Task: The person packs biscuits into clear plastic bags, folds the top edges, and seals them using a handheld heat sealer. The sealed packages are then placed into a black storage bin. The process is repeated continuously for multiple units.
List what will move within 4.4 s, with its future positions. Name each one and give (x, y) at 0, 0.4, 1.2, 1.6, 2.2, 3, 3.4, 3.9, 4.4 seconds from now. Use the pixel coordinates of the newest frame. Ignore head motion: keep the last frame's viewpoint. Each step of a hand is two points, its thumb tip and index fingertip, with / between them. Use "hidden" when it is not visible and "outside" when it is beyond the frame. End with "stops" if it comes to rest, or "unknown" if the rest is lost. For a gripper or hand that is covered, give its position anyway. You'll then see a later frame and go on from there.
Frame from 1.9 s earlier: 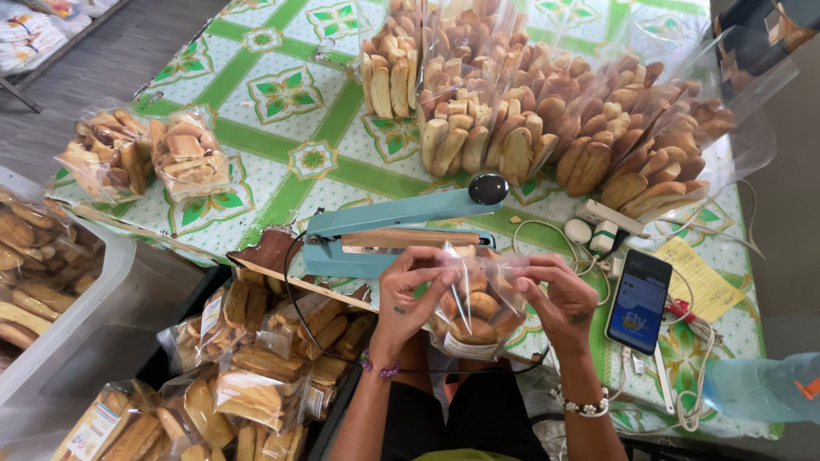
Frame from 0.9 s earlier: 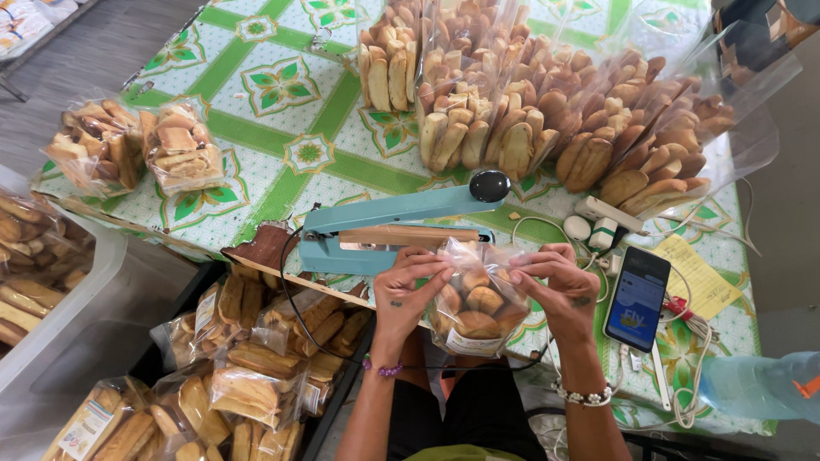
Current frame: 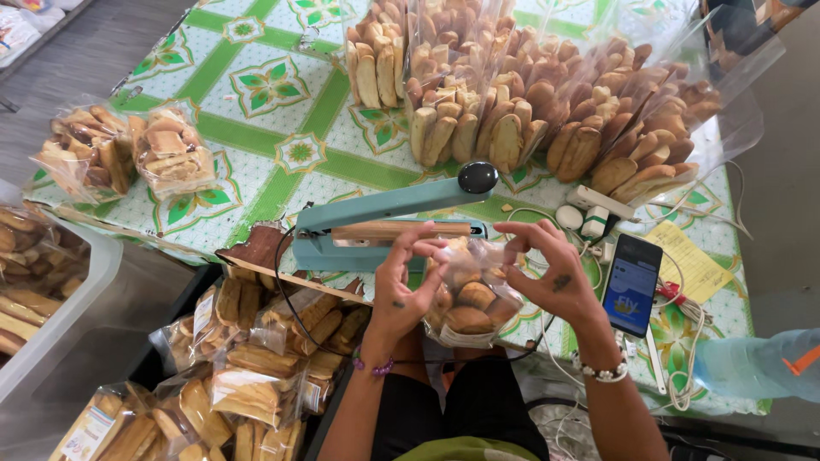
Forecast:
labeled clear bag of biscuits: (469, 297) (472, 305) (469, 304) (479, 342) (464, 307) (437, 305) (445, 312) (434, 313) (439, 315)
left hand: (448, 268)/(432, 221) (487, 280)/(461, 204) (468, 276)/(443, 206) (417, 310)/(420, 240) (405, 295)/(440, 285) (384, 300)/(420, 294) (386, 297)/(423, 289) (374, 301)/(406, 285) (379, 302)/(408, 289)
right hand: (510, 271)/(499, 228) (501, 280)/(484, 224) (487, 280)/(492, 262) (512, 355)/(520, 340) (454, 235)/(451, 229) (414, 235)/(411, 235) (418, 228)/(418, 224) (413, 223)/(405, 222) (417, 220)/(404, 222)

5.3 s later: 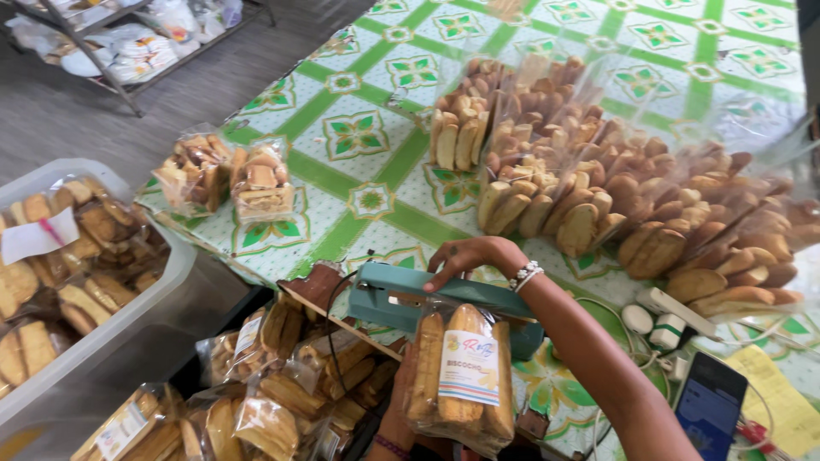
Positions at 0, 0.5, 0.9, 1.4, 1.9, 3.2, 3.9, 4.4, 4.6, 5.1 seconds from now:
labeled clear bag of biscuits: (461, 371) (458, 369) (458, 369) (456, 368) (455, 364) (510, 401) (501, 374) (396, 372) (310, 376) (268, 419)
teal heat sealer: (445, 305) (445, 303) (445, 302) (443, 302) (441, 302) (429, 278) stops
left hand: (409, 340)/(438, 323) (406, 340)/(438, 324) (406, 342)/(438, 332) (405, 341)/(438, 335) (402, 340)/(436, 332) (512, 393)/(514, 381) (465, 389)/(444, 341) (401, 416)/(359, 369) (309, 419)/(271, 406) outside/(251, 440)
right hand: (432, 288)/(433, 277) (430, 289)/(432, 276) (430, 289)/(432, 274) (428, 289)/(430, 276) (428, 286)/(429, 273) (519, 388)/(520, 379) (582, 365)/(571, 360) (432, 450)/(445, 358) (334, 440)/(332, 354) (310, 458)/(287, 415)

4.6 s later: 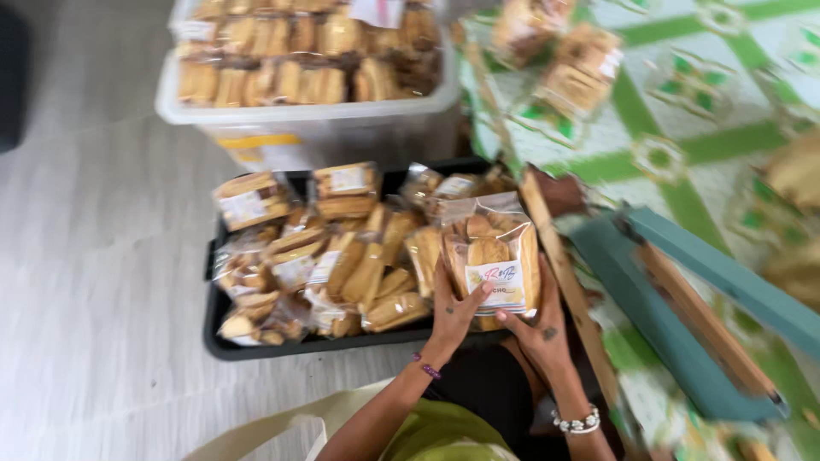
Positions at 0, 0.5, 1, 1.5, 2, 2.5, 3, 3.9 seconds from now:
labeled clear bag of biscuits: (492, 260) (419, 260) (383, 264) stops
open clear bag of biscuits: outside outside outside outside outside (767, 413) (700, 408) (697, 390)
left hand: (488, 287)/(458, 253) (433, 312)/(413, 262) (463, 276)/(453, 248) (776, 449)/(818, 437) outside outside/(776, 329) (731, 354)/(750, 349) (752, 329)/(744, 327)
right hand: (497, 317)/(542, 260) (431, 310)/(435, 270) (480, 277)/(478, 245) outside outside outside outside outside

